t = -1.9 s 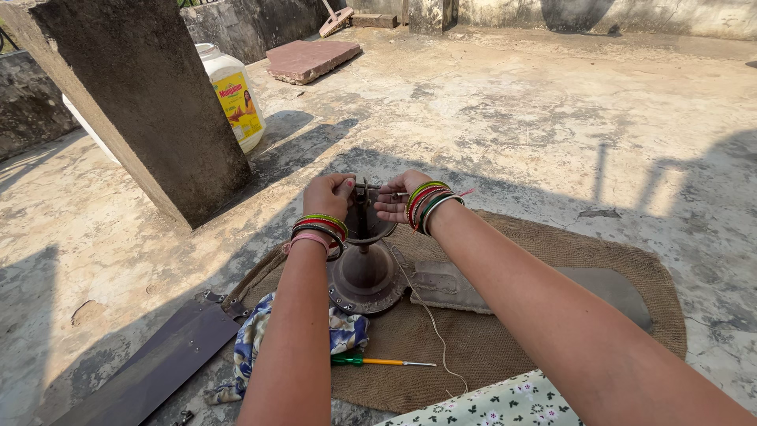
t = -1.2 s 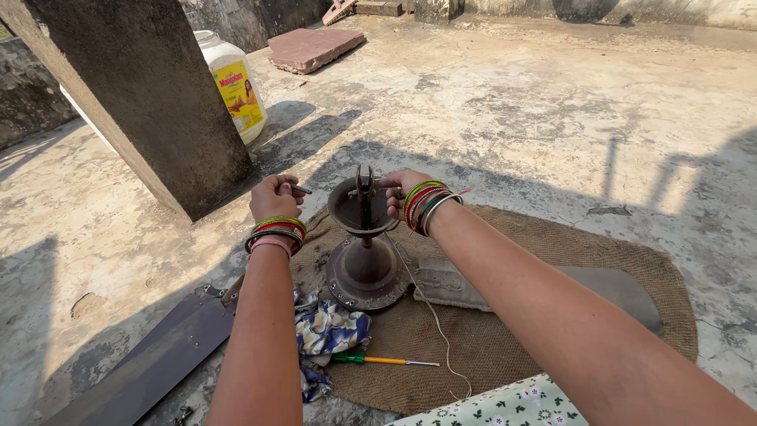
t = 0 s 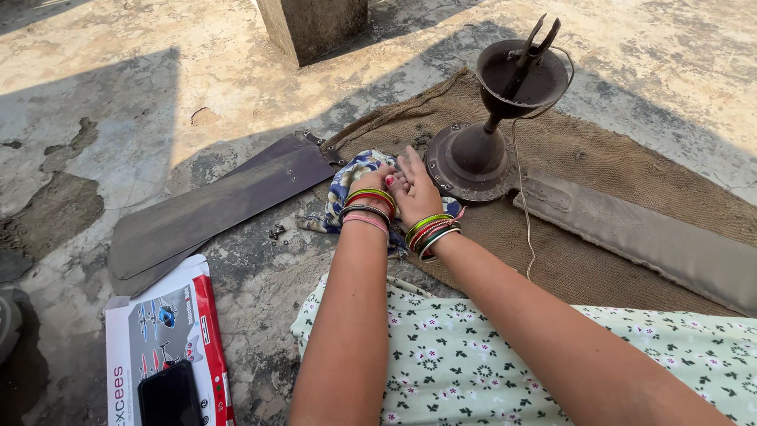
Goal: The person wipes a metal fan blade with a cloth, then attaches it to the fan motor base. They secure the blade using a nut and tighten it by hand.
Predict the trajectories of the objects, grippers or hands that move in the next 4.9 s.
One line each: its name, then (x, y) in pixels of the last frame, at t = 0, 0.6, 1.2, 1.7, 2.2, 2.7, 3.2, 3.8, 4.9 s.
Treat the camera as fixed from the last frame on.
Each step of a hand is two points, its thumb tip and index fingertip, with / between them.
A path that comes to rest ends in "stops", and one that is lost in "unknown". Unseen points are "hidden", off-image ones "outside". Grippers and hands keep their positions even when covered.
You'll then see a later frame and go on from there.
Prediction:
metal bolt: hidden (259, 248) (254, 264) (249, 277) hidden hidden hidden hidden hidden
left hand: (390, 163)/(398, 166) (272, 257)/(265, 247) (252, 272)/(245, 263) (226, 269)/(231, 260) (311, 180)/(316, 175) (452, 82)/(449, 70) (498, 62)/(498, 48) (496, 69)/(498, 61) (494, 66)/(497, 65)
right hand: (391, 178)/(411, 145) (383, 225)/(387, 209) (383, 231)/(385, 217) (389, 226)/(390, 213) (419, 192)/(416, 176) (511, 115)/(518, 80) (541, 85)/(557, 56) (516, 76)/(529, 33) (518, 72)/(531, 39)

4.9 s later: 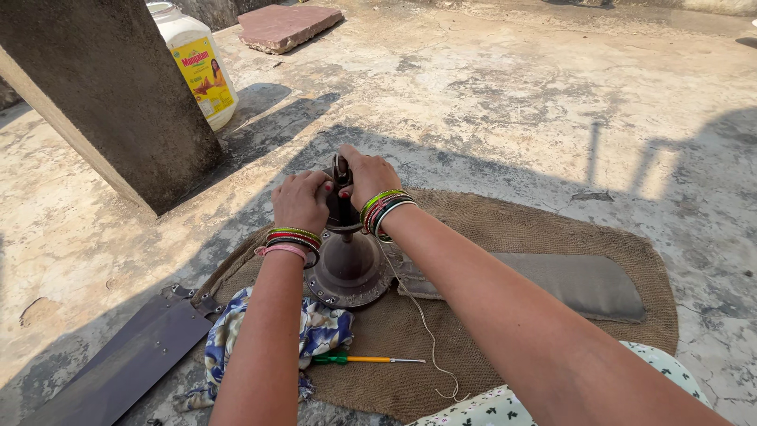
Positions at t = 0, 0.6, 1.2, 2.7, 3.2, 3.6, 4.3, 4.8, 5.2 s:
blue and white floral cloth: (310, 334) (310, 334) (310, 334) (285, 338) (283, 330) (318, 338) (316, 329) (352, 309) (345, 305)
left hand: (325, 187)/(328, 185) (320, 189)/(323, 185) (320, 193)/(321, 186) (293, 279)/(284, 272) (300, 285)/(287, 296) (301, 249)/(295, 227) (351, 181)/(337, 155) (347, 189)/(343, 183) (343, 194)/(338, 196)
right hand: (347, 189)/(346, 160) (347, 191)/(348, 162) (347, 191)/(348, 163) (342, 187)/(359, 130) (313, 278)/(304, 247) (303, 250)/(296, 246) (336, 143)/(328, 149) (337, 154)/(327, 153) (337, 159)/(331, 158)

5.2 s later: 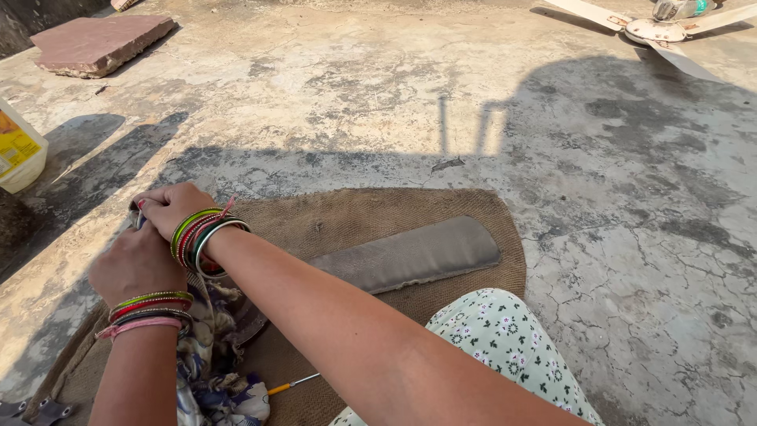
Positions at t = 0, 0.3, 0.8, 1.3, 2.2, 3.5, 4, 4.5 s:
blue and white floral cloth: (211, 361) (211, 363) (204, 367) (185, 366) (206, 383) (165, 385) (184, 380) (180, 390)
left hand: (165, 244)/(158, 247) (169, 247)/(163, 248) (127, 253)/(120, 249) (134, 233)/(141, 215) (164, 236)/(160, 249) (49, 282)/(35, 265) (142, 267)/(117, 293) (151, 296)/(146, 290)
right hand: (145, 204)/(142, 204) (143, 208)/(144, 211) (150, 210)/(152, 206) (153, 207)/(153, 208) (156, 209)/(155, 211) (157, 214)/(157, 216) (147, 209)/(152, 216) (147, 211)/(156, 218)

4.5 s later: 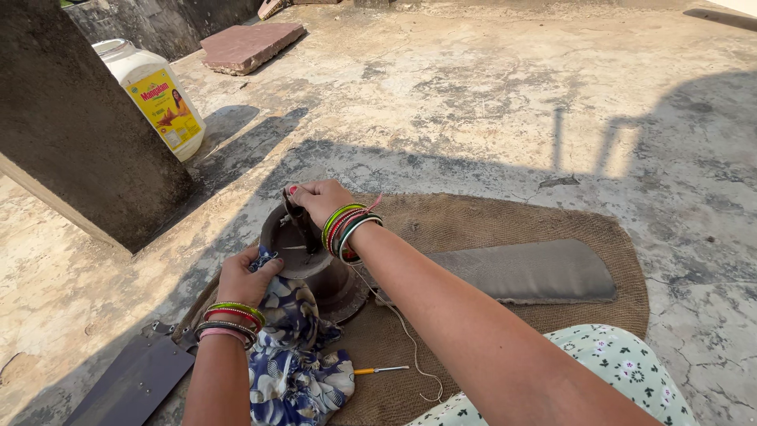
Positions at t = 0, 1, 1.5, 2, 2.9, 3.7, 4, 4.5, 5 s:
blue and white floral cloth: (290, 346) (276, 338) (287, 357) (297, 374) (289, 372) (305, 370) (347, 361) (380, 350) (402, 321)
thin beige fan wire: (402, 322) (402, 322) (402, 322) (402, 322) (402, 322) (402, 322) (402, 322) (378, 246) (365, 225)
left hand: (280, 261)/(276, 256) (221, 231)/(213, 216) (239, 277)/(234, 270) (258, 269)/(247, 261) (241, 287)/(224, 282) (295, 307)/(281, 309) (367, 291)/(364, 295) (376, 270)/(367, 280) (384, 285)/(383, 275)
right hand: (292, 190)/(294, 197) (291, 191)/(288, 193) (294, 191)/(290, 194) (293, 189)/(293, 192) (294, 193)/(290, 196) (356, 179)/(357, 178) (374, 316)/(370, 282) (397, 295)/(394, 300) (407, 257)/(411, 259)

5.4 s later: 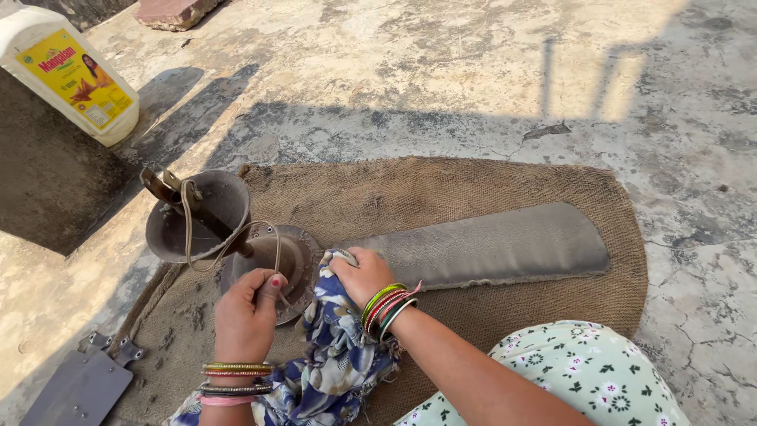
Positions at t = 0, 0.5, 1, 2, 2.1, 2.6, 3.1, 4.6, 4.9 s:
blue and white floral cloth: (329, 349) (305, 367) (307, 373) (312, 357) (306, 362) (274, 372) (265, 364) (291, 354) (286, 367)
thin beige fan wire: (254, 225) outside (57, 267) (73, 308) (67, 314) stops
left hand: (279, 279)/(281, 279) outside outside (193, 278)/(189, 269) (189, 275)/(179, 258) (198, 276)/(195, 259) (213, 276)/(211, 266) (243, 268)/(213, 263) (237, 277)/(207, 266)
right hand: (334, 260)/(342, 264) (328, 264)/(333, 265) (318, 287)/(327, 283) (328, 259)/(342, 249) (324, 264)/(334, 250) (222, 285)/(222, 250) (257, 275)/(267, 242) (311, 293)/(305, 276) (314, 311)/(313, 304)

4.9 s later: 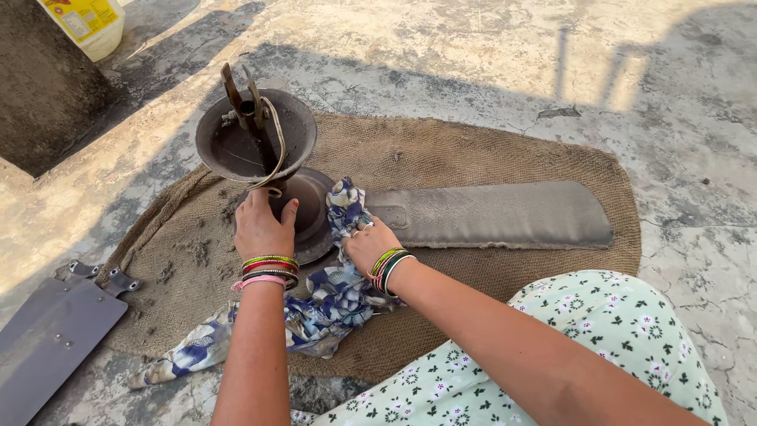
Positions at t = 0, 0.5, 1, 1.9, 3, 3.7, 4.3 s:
blue and white floral cloth: (325, 296) (351, 299) (358, 280) (355, 281) (358, 289) (327, 287) (313, 274)
left hand: (296, 200)/(267, 186) (372, 247)/(357, 233) (355, 231)/(348, 208) (356, 244)/(363, 229) (373, 230)/(372, 227) (298, 260)/(306, 240) (289, 231)/(296, 217)
right hand: (356, 247)/(354, 242) (382, 270)/(372, 250) (384, 238)/(375, 230) (397, 215)/(381, 220) (404, 217)/(377, 231) (402, 219)/(387, 238) (372, 211)/(359, 226)

